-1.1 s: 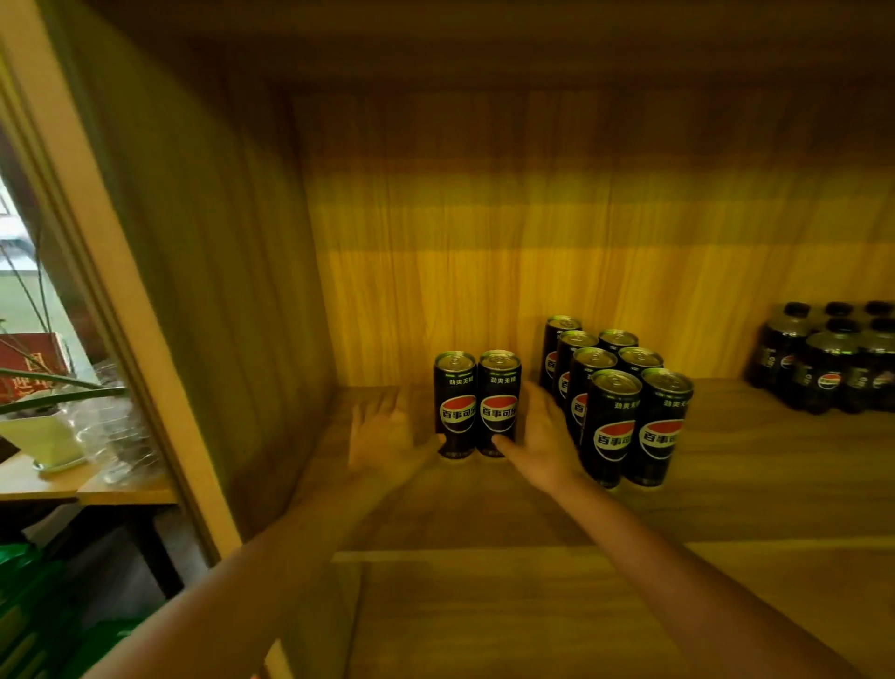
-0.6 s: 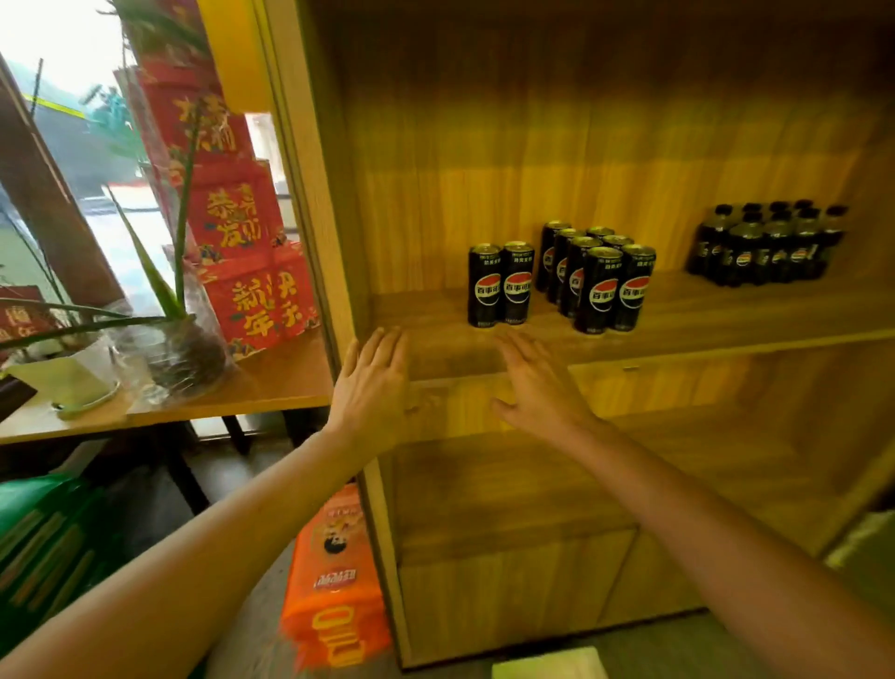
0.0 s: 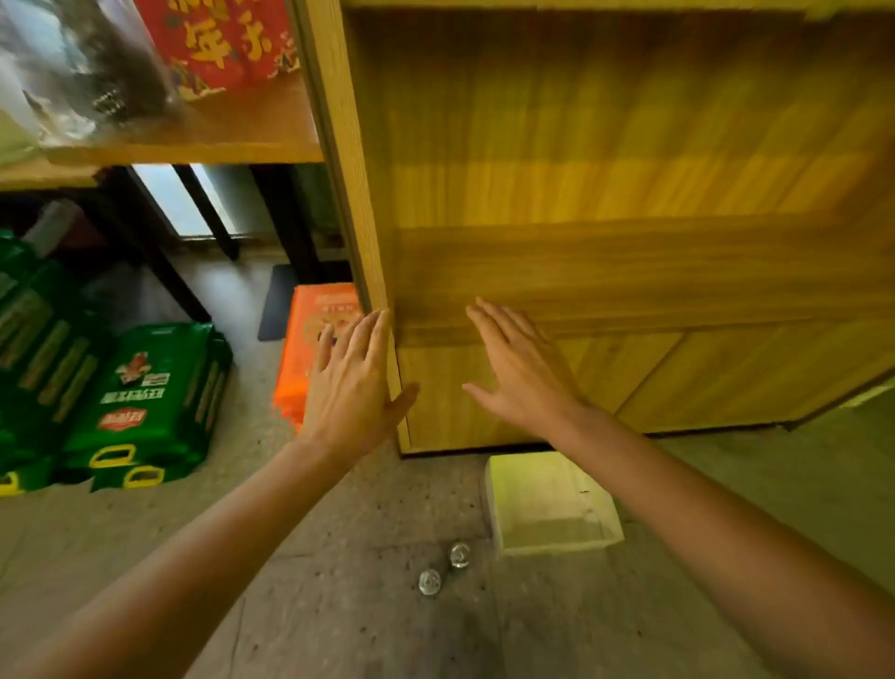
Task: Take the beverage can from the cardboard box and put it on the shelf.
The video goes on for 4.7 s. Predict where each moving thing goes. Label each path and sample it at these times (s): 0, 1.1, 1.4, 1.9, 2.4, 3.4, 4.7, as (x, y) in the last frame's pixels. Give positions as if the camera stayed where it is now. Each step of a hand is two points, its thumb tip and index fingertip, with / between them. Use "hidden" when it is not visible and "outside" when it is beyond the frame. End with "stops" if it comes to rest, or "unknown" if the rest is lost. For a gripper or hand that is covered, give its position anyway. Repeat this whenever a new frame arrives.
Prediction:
black Pepsi can: (429, 582) (434, 587) (435, 561) (463, 457) hidden outside outside
black Pepsi can: (459, 556) (458, 565) (459, 550) (525, 451) hidden outside outside
left hand: (420, 379)/(388, 305) (444, 595)/(435, 560) (444, 569)/(432, 527) (470, 463)/(465, 396) outside outside outside
right hand: (456, 379)/(469, 296) (451, 577)/(458, 542) (452, 562)/(459, 528) (490, 450)/(505, 391) outside outside outside

